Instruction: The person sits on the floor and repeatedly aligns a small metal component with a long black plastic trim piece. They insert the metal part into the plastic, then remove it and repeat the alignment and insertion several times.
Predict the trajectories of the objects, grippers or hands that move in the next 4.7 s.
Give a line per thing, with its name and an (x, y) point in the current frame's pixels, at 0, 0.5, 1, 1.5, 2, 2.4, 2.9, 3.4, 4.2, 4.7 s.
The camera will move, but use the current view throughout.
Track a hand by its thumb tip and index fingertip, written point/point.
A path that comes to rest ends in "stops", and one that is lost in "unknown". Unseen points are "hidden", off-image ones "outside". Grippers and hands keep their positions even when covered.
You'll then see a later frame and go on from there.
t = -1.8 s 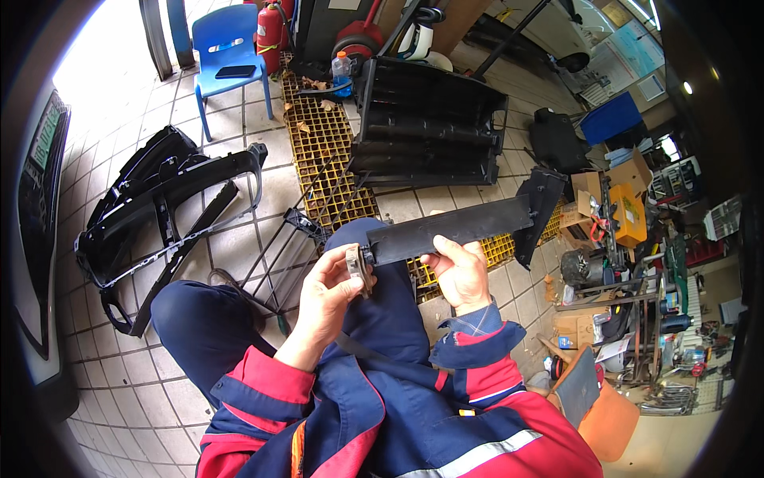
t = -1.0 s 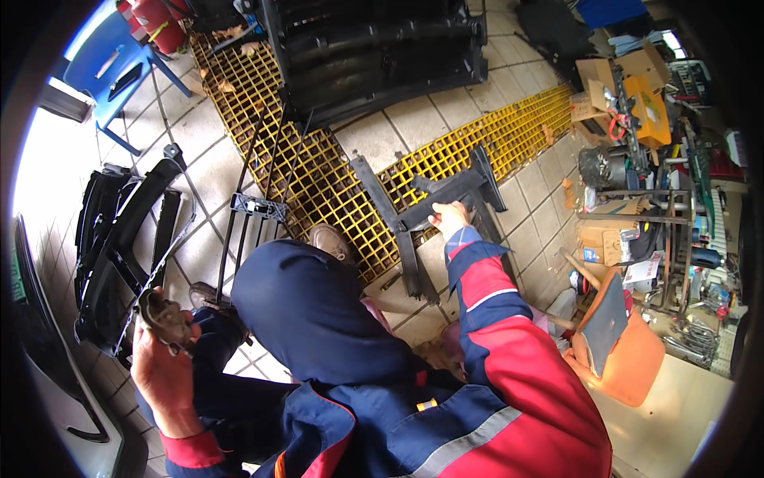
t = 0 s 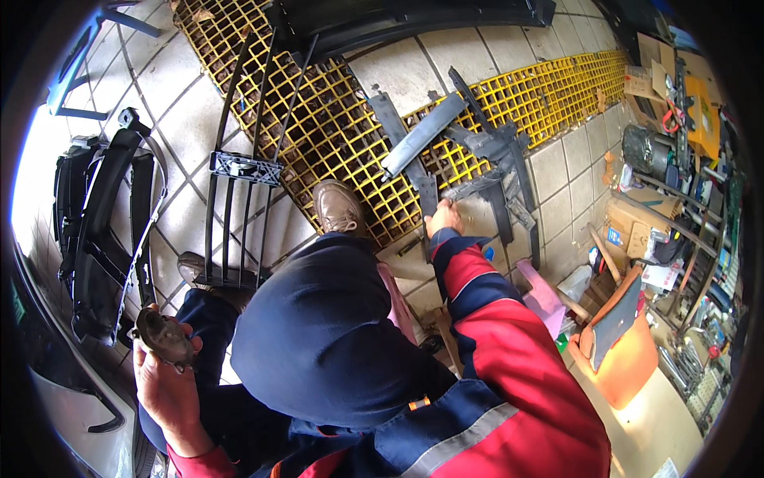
small metal actuator housing: (166, 338) (164, 342) (145, 405) (131, 384) (137, 378) (146, 356) (134, 369) (124, 380) stops
plain black plastic slat: (430, 227) (418, 211) (722, 279) (57, 310) hidden hidden hidden (51, 348) (58, 336) (56, 334)
left hand: (147, 358)/(149, 311) (148, 364)/(148, 310) (132, 420)/(130, 382) (123, 393)/(115, 362) (129, 385)/(119, 347) (137, 367)/(129, 320) (140, 395)/(110, 329) (132, 406)/(96, 338) (128, 403)/(97, 341) (126, 402)/(98, 343)
right hand: (429, 218)/(446, 204) (424, 222)/(436, 212) (694, 198)/(633, 144) (50, 256)/(56, 243) (55, 365)/(58, 335) (98, 437)/(84, 419) unknown

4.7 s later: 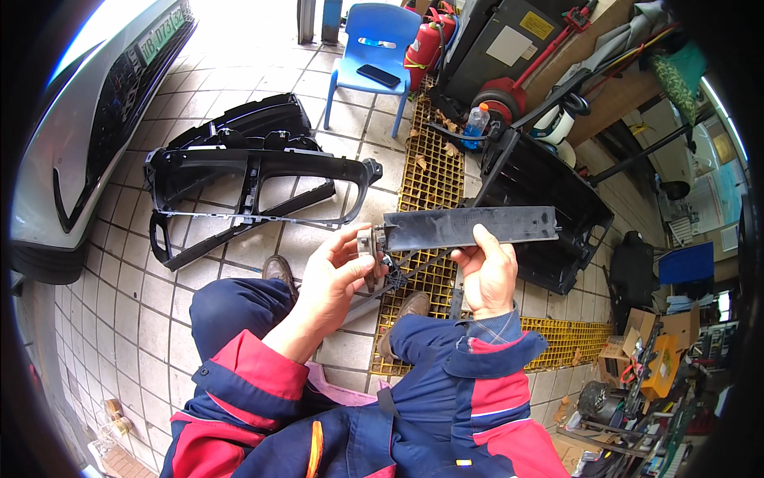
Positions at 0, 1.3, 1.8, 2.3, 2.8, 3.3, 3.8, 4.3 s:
left hand: (374, 260)/(370, 227) (362, 248)/(377, 238) (361, 248)/(375, 239) stops
right hand: (481, 227)/(473, 224) (466, 232)/(468, 204) (469, 230)/(469, 205) (472, 229)/(471, 204) (465, 232)/(470, 206) (459, 238)/(463, 208) stops

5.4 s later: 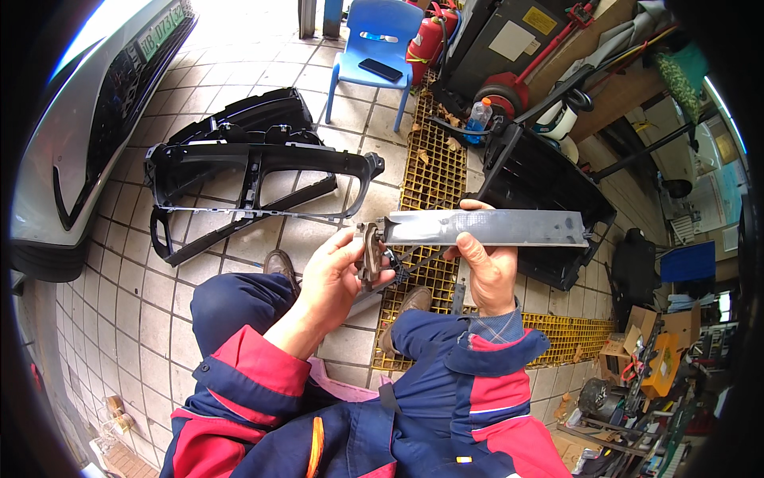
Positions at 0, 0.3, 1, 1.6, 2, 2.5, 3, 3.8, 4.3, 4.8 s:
plain black plastic slat: (486, 228) (487, 227) (487, 228) (487, 229) (496, 234) (499, 245) (518, 246) (505, 246) (496, 243) (495, 237)
right hand: (462, 232)/(466, 204) (464, 232)/(466, 205) (462, 231)/(466, 205) (463, 233)/(465, 207) (463, 243)/(473, 210) (448, 253)/(469, 221) (505, 243)/(506, 216) (469, 250)/(487, 216) (467, 240)/(472, 209) (472, 235)/(468, 207)

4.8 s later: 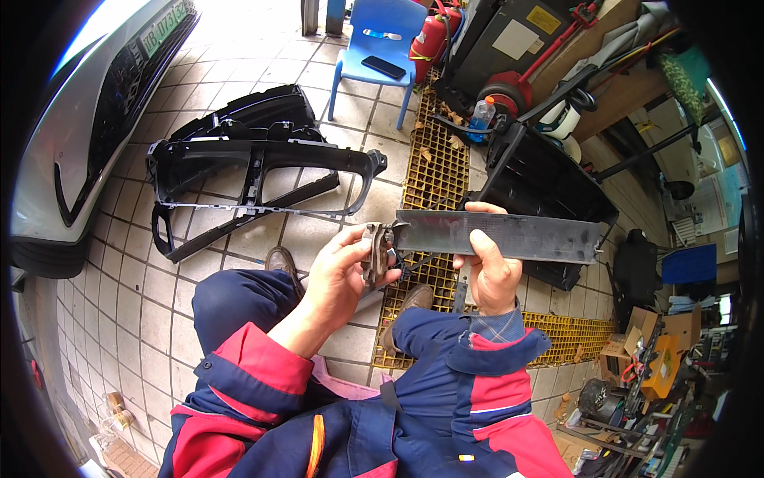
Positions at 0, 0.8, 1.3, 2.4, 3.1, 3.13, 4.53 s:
small metal actuator housing: (376, 255) (385, 255) (385, 255) (384, 256) (392, 261) (391, 261) (352, 243)
plain black plastic slat: (499, 235) (493, 215) (491, 215) (489, 215) (492, 211) (497, 213) (415, 373)
left hand: (366, 242)/(379, 229) (379, 252)/(379, 230) (379, 252)/(379, 230) (377, 249)/(380, 229) (393, 256)/(388, 240) (389, 254)/(387, 240) (356, 230)/(347, 226)
right hand: (475, 233)/(472, 205) (480, 222)/(479, 212) (482, 220)/(478, 212) (489, 218)/(482, 213) (496, 214)/(495, 208) (505, 215)/(504, 208) (452, 324)/(455, 331)

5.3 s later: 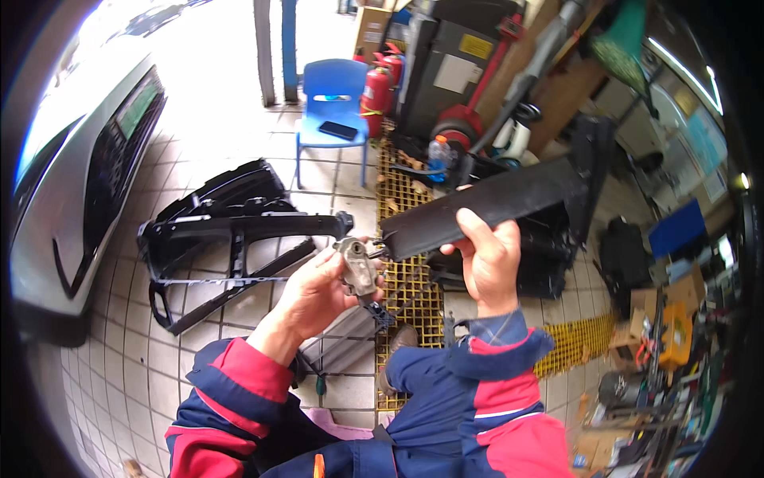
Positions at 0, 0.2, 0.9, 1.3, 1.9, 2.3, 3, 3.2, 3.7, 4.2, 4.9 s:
small metal actuator housing: (357, 269) (332, 269) (349, 270) (347, 270) (345, 269) (344, 268) (343, 267) (341, 266) (343, 258) stops
black plastic slat with end bracket: (483, 207) (445, 206) (448, 224) (441, 225) (440, 224) (438, 223) (434, 222) (435, 223) (430, 229) stops
left hand: (338, 255)/(363, 245) (312, 251)/(342, 237) (338, 262)/(350, 246) (336, 262)/(347, 250) (334, 257)/(347, 250) (332, 255)/(344, 249) (334, 255)/(345, 245) (334, 258)/(342, 243) (353, 280)/(343, 236) stops
right hand: (468, 212)/(463, 197) (435, 208)/(429, 195) (429, 227)/(423, 223) (428, 228)/(423, 225) (426, 227)/(422, 224) (425, 229)/(419, 226) (424, 229)/(419, 226) (425, 229)/(420, 225) (440, 222)/(423, 215) (436, 227)/(424, 214) (438, 219)/(421, 218)

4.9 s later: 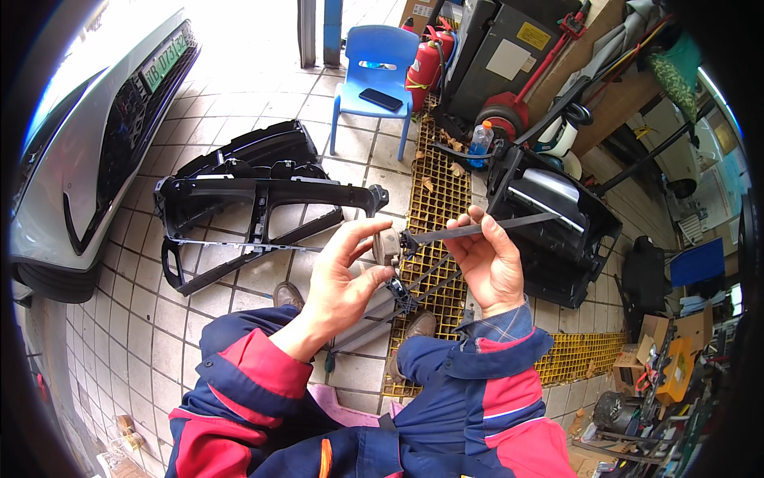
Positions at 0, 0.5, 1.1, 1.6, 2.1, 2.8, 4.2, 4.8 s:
small metal actuator housing: (387, 247) (387, 248) (387, 248) (389, 265) (395, 281) (404, 282) (394, 284) (403, 286)
black plastic slat with end bracket: (485, 227) (486, 226) (487, 224) (501, 229) (509, 231) (516, 230) (491, 238) (487, 238)
left hand: (391, 272)/(390, 224) (392, 271)/(389, 223) (392, 271)/(389, 223) (372, 249)/(400, 238) (400, 279)/(415, 263) (396, 276)/(415, 262) (377, 271)/(415, 259) (388, 273)/(419, 259)
right hand: (494, 217)/(473, 212) (488, 219)/(476, 213) (496, 216)/(483, 215) (504, 214)/(507, 208) (497, 219)/(507, 210) (497, 220)/(514, 211) (486, 229)/(478, 221) (485, 230)/(475, 220)

